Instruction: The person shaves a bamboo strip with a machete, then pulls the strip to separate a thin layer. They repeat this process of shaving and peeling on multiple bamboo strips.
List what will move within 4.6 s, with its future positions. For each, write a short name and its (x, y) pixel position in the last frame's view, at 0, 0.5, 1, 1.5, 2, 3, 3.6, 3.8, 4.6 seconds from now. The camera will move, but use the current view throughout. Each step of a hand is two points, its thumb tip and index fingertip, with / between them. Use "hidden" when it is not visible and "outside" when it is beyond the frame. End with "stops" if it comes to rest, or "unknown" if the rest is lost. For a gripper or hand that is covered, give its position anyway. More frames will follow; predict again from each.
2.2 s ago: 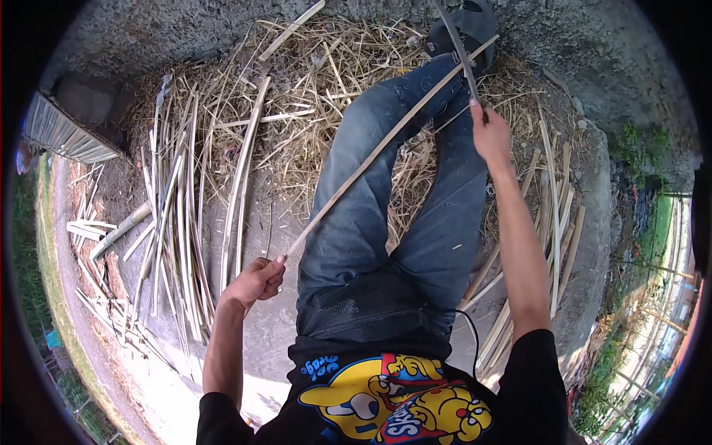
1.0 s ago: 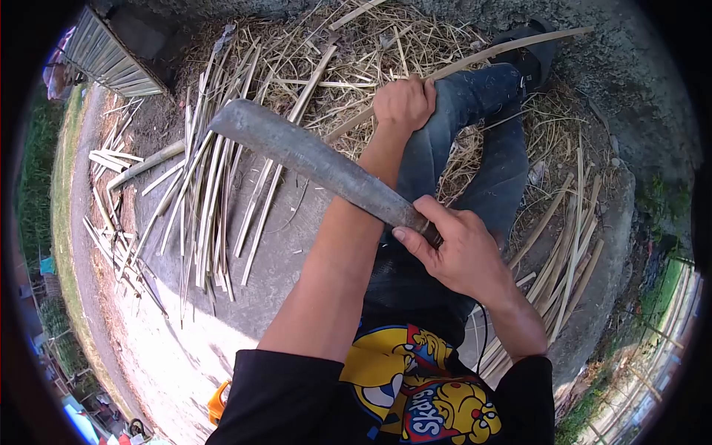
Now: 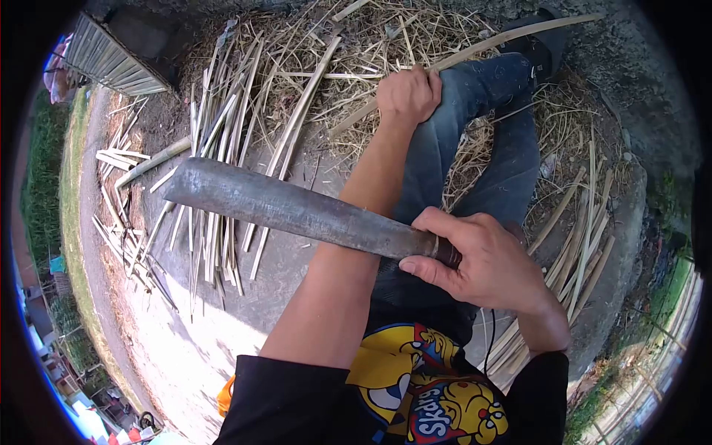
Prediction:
machete with wooden handle: (320, 218) (323, 246) (452, 116) (404, 140) (406, 147) (522, 78) (598, 152) (582, 123) (567, 120)
long thin bamboo strip: (454, 59) (455, 58) (479, 106) (459, 118) (452, 116) (440, 130) (405, 50) outside (411, 143)
left hand: (434, 69)/(418, 79) (435, 69)/(417, 80) (416, 126)/(394, 140) (382, 159)/(363, 191) (390, 159)/(370, 183) (310, 221)/(296, 242) (345, 152)/(344, 183) (368, 113)/(390, 144) (353, 58)/(306, 9)
right hand: (407, 262)/(426, 238) (404, 283)/(421, 254) (481, 217)/(495, 206) (430, 187)/(448, 178) (437, 169)/(465, 164) (536, 113)/(546, 130) (564, 161)/(564, 173) (524, 165)/(534, 170) (548, 192)/(561, 189)

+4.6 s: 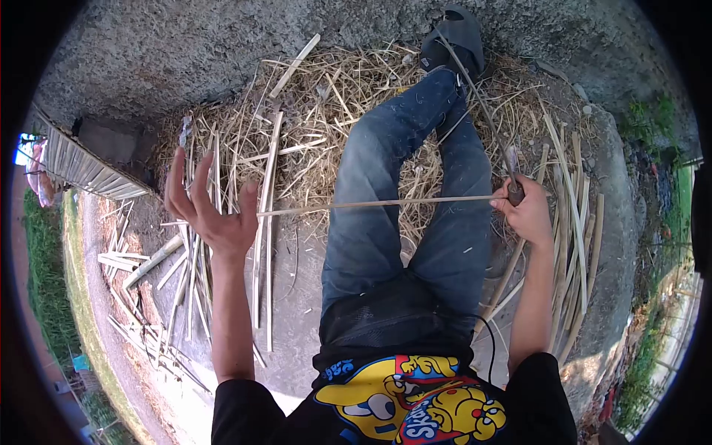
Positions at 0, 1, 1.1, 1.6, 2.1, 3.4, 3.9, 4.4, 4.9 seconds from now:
machete with wooden handle: (489, 120) (348, 199) (351, 199) (362, 173) (347, 189) (351, 164) (338, 191) (513, 88) (440, 109)
long thin bamboo strip: (350, 205) (380, 173) (381, 173) (379, 184) (383, 186) (376, 201) (368, 197) (332, 176) (205, 205)
left hand: (253, 177)/(208, 149) (338, 232)/(332, 249) (334, 232)/(327, 249) (326, 250)/(318, 263) (320, 272)/(316, 281) (329, 254)/(320, 279) (314, 268)/(304, 292) (286, 272)/(287, 297) (221, 186)/(251, 147)
right hand: (494, 199)/(506, 190) (374, 221)/(404, 210) (379, 215)/(405, 200) (390, 194)/(415, 193) (378, 205)/(405, 191) (385, 191)/(409, 193) (375, 208)/(401, 197) (515, 105)/(506, 129) (389, 191)/(405, 192)

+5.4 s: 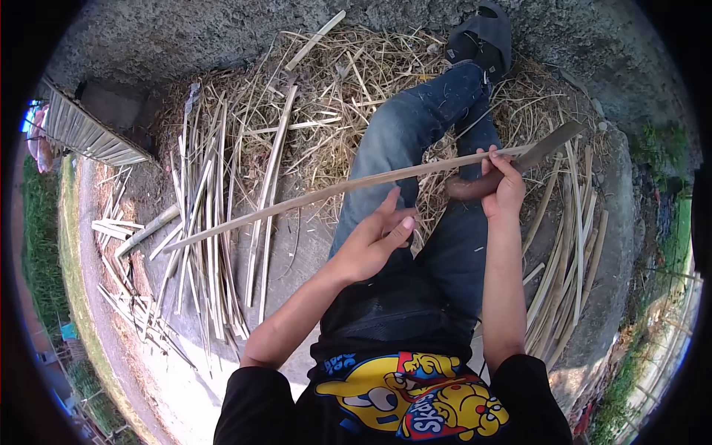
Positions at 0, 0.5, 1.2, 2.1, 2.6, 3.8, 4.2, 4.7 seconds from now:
machete with wooden handle: (523, 159) (518, 143) (379, 192) (356, 197) (353, 205) (395, 158) (569, 137) (494, 137)
long thin bamboo strip: (345, 187) (387, 173) (401, 177) (400, 175) (395, 183) (398, 176) (386, 180) (385, 165)
left hand: (404, 210)/(404, 189) (306, 221)/(300, 221) (350, 223)/(343, 242) (347, 238)/(342, 250) (340, 248)/(336, 258) (308, 260)/(304, 277) (287, 267)/(283, 273) (335, 212)/(332, 203)
right hand: (491, 149)/(500, 152) (487, 153)/(489, 162) (418, 216)/(444, 210) (388, 220)/(421, 218) (391, 227)/(420, 220) (425, 191)/(443, 195) (573, 126)/(562, 148) (498, 190)/(497, 209)

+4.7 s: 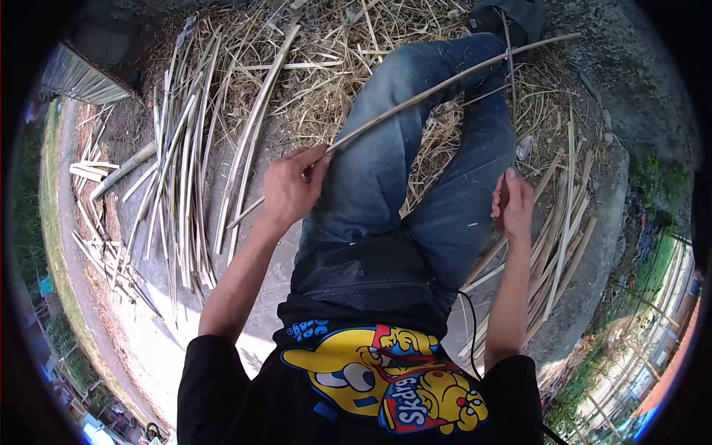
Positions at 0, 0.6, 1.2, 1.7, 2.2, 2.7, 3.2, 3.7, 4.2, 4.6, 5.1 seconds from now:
machete with wooden handle: (513, 111) (486, 65) (393, 116) (431, 78) (502, 68) (416, 120) (597, 210) (511, 112) (558, 124) (477, 121) (406, 142)
long thin bamboo strip: (389, 113) (367, 143) (382, 136) (377, 150) (372, 155) (390, 146) (399, 125) (400, 127) (385, 145) (395, 144) (432, 164)
left hand: (324, 157)/(322, 146) (302, 187)/(308, 169) (293, 194)/(295, 178) (287, 207)/(294, 191) (259, 212)/(262, 198) (255, 187)/(262, 177) (264, 201)/(265, 212) (272, 196)/(270, 204) (258, 185)/(259, 176) (262, 184)/(266, 175) (322, 175)/(327, 166)
right hand: (507, 166)/(501, 186) (492, 111)/(498, 137) (433, 147)/(458, 142) (452, 125)/(469, 139) (511, 118)/(515, 133) (452, 159)/(475, 162) (601, 206)/(586, 213) (516, 160)/(510, 163) (558, 148)/(547, 163) (499, 163)/(491, 184) (434, 182)/(430, 197)

